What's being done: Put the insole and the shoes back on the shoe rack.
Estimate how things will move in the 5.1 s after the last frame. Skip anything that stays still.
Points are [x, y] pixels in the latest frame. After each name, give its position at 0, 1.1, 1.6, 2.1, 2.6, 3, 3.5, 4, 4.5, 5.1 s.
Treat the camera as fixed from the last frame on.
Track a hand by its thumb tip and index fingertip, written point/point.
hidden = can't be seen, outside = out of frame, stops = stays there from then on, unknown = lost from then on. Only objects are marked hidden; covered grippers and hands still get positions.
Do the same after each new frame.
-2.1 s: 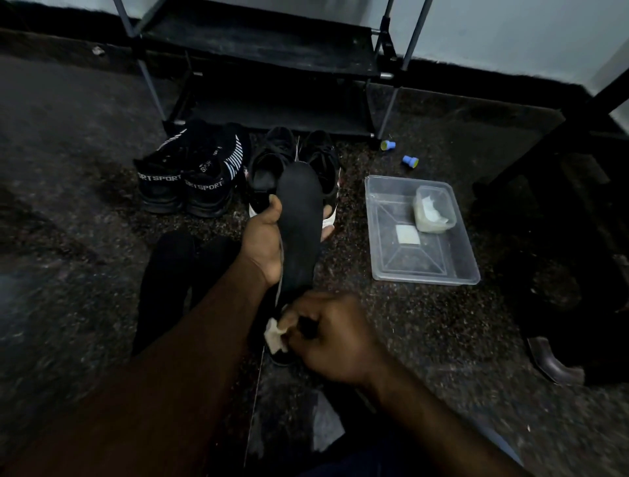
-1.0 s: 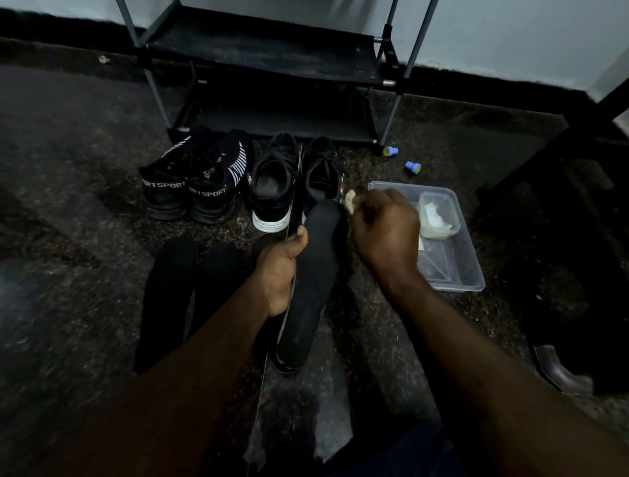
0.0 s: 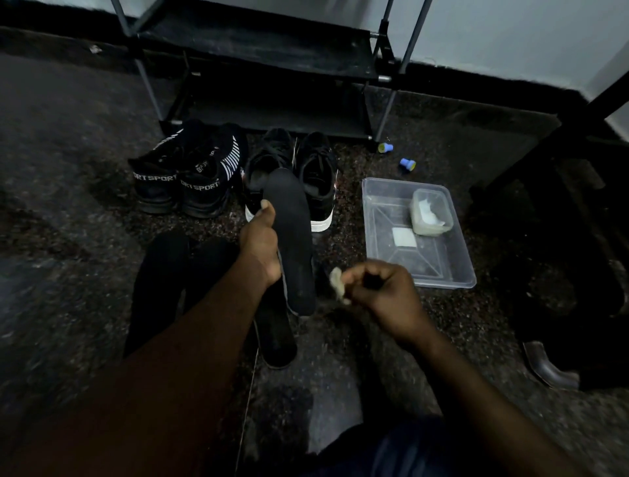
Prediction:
black insole with pale edge: [293, 239] [315, 253] [322, 270] [319, 282] [337, 225] [363, 128] [366, 71] [362, 71] [362, 60] [361, 52]
black insole with pale edge: [274, 325] [274, 325] [274, 325] [258, 300] [275, 202] [303, 78] [319, 54] [323, 52] [332, 47] [333, 46]
crumpled stained wipe: [338, 284] [428, 216] stops
left hand: [270, 198]/[285, 210] [305, 209]/[314, 218] [268, 291]/[239, 273] [259, 285]/[252, 290] [293, 241]/[296, 217] [285, 133]/[286, 130] [307, 76]/[310, 85] [322, 95]/[321, 90] [338, 78]/[332, 72] [337, 71]/[324, 69]
right hand: [342, 293]/[343, 286] [327, 246]/[335, 257] [333, 275]/[340, 279] [335, 285]/[335, 287] [355, 228]/[354, 223] [360, 156]/[375, 122] [374, 83]/[377, 73] [359, 104]/[358, 109] [365, 88]/[369, 85] [364, 71]/[369, 71]

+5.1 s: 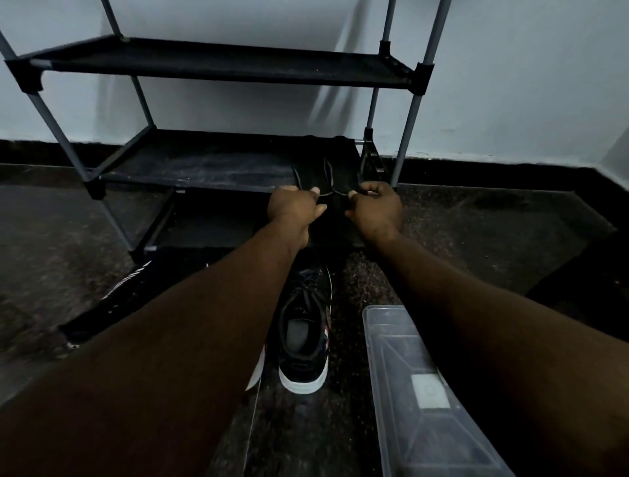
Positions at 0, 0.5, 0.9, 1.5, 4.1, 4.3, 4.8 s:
plain black insole: outside outside outside outside [171, 164] [174, 163] [177, 162]
plain black insole: outside outside outside outside [221, 166] [222, 164] [227, 161]
left hand: [318, 193]/[304, 189] [271, 258]/[278, 257] [152, 430]/[157, 436] outside [174, 193]/[173, 181] [179, 187]/[176, 178] [177, 209]/[159, 174]
right hand: [348, 190]/[355, 189] [311, 283]/[305, 283] [189, 425]/[193, 433] outside [223, 183]/[227, 188] [218, 185]/[226, 185] [214, 206]/[234, 183]

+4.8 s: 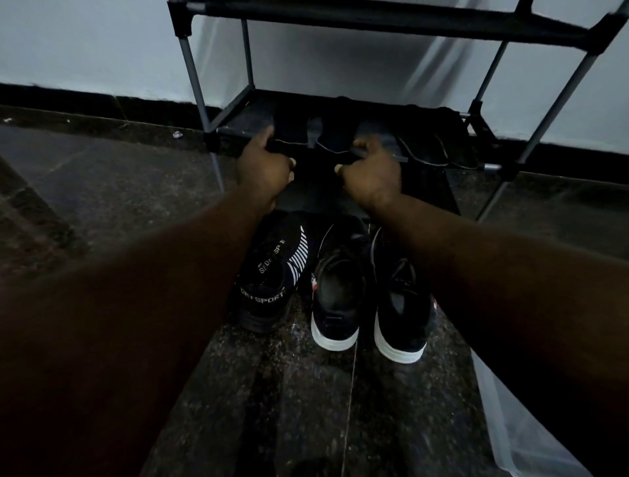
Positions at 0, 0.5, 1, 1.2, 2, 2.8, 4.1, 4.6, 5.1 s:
black sneaker with white sole: [340, 287] [340, 287] [346, 277] [344, 275] [368, 231] hidden outside outside outside
black sneaker with white sole: [402, 297] [402, 297] [405, 282] [404, 283] [493, 249] hidden outside outside outside
left hand: [290, 167]/[275, 131] [334, 229]/[337, 202] [354, 331]/[347, 315] [342, 327]/[334, 313] [384, 315]/[363, 266] unknown
right hand: [330, 167]/[348, 146] [363, 236]/[367, 219] [388, 326]/[395, 302] [393, 334]/[411, 313] [535, 314]/[540, 286] unknown

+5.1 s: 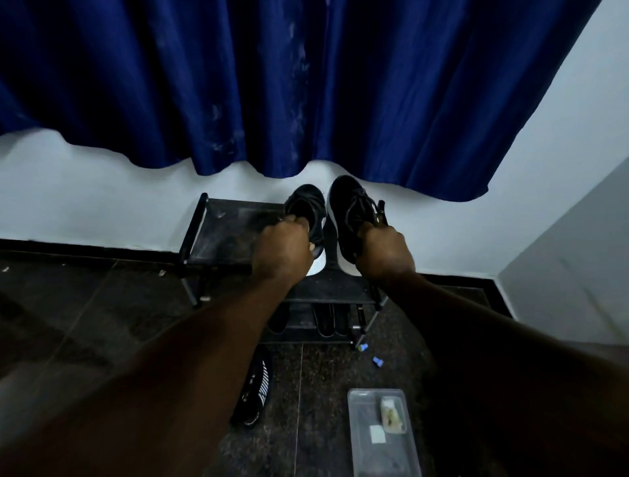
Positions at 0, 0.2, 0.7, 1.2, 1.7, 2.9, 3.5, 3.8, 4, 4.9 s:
black sneaker with white sole: [307, 226] [317, 224] [327, 222] [324, 223] [325, 225] hidden hidden hidden hidden [324, 224]
black sneaker with white sole: [351, 221] [360, 222] [365, 226] [364, 226] [366, 224] hidden hidden hidden hidden [365, 228]
black striped sport shoe: [224, 390] [224, 390] [224, 390] [224, 390] [224, 390] [224, 390] [223, 389] [222, 386] [220, 383] [183, 332]
black striped sport shoe: [255, 388] [255, 388] [255, 388] [255, 388] [255, 388] [255, 388] [256, 382] [253, 378] [248, 379] [222, 330]
left hand: [315, 242]/[299, 232] [327, 239]/[313, 228] [339, 246]/[330, 232] [338, 248]/[330, 232] [338, 250]/[332, 227] [208, 405]/[206, 389] [219, 425]/[215, 423] [219, 418]/[213, 414] [216, 402]/[213, 396] [154, 330]/[155, 323]
right hand: [361, 252]/[363, 234] [369, 252]/[370, 236] [377, 257]/[374, 239] [371, 247]/[373, 235] [369, 256]/[371, 234] [242, 398]/[246, 377] [241, 428]/[246, 417] [239, 418]/[249, 408] [239, 406]/[248, 395] [187, 347]/[209, 327]

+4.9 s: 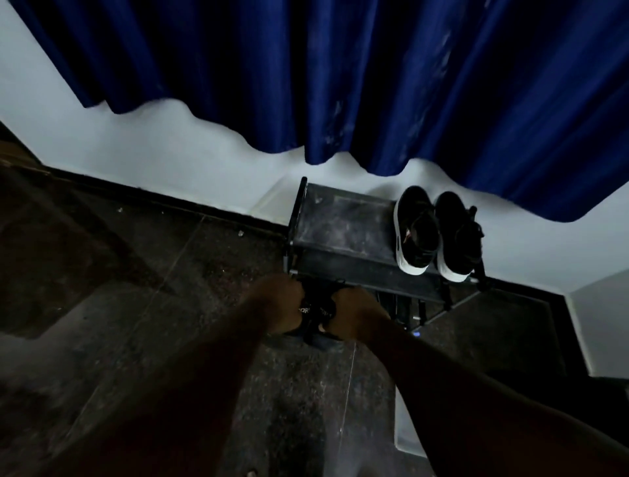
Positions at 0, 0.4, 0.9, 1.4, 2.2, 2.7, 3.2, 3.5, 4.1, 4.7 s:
black striped sport shoe: [303, 310] [318, 241] [332, 204] [320, 214] [323, 206] [323, 208] [323, 209] [323, 209] hidden hidden
black striped sport shoe: [329, 313] [353, 246] [370, 210] [362, 219] [362, 218] [362, 219] [364, 220] [364, 220] hidden hidden
left hand: [295, 311]/[290, 302] [313, 253]/[310, 243] [328, 227]/[328, 215] [313, 230]/[312, 223] [317, 227]/[314, 218] [315, 228]/[319, 217] [373, 278]/[383, 261] [426, 342]/[428, 334] [433, 362]/[428, 359] [417, 349]/[419, 341]
right hand: [318, 328]/[328, 312] [350, 262]/[361, 252] [361, 243]/[369, 233] [354, 249]/[365, 235] [354, 251]/[365, 238] [356, 251]/[367, 237] [394, 282]/[401, 261] [454, 346]/[455, 338] [460, 387]/[461, 382] [434, 353]/[433, 350]

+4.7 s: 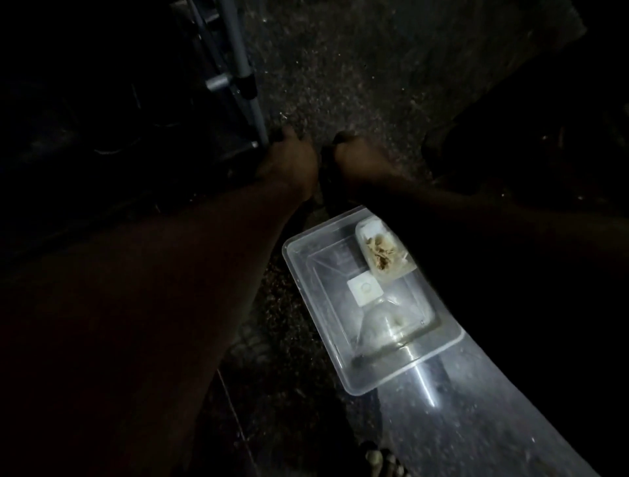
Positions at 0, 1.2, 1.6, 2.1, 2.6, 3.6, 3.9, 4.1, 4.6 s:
small blue bottle: hidden hidden [318, 288] [320, 114] stops
clear plastic tray: [371, 298] [371, 298] [371, 298] [370, 284] [365, 228] [366, 229] [350, 188] [352, 176] [350, 150]
small plastic tub of wipes: [384, 249] [384, 249] [384, 249] [384, 249] [387, 245] [375, 198] [367, 156] stops
left hand: [304, 170]/[301, 149] [301, 262]/[298, 252] [306, 264]/[295, 251] unknown
right hand: [338, 153]/[338, 148] [328, 251]/[330, 233] [325, 257]/[328, 228] [426, 276]/[445, 250] [415, 226]/[418, 211] [373, 209]/[389, 200] [413, 219]/[449, 198] [418, 225]/[450, 218] [412, 200]/[433, 199]

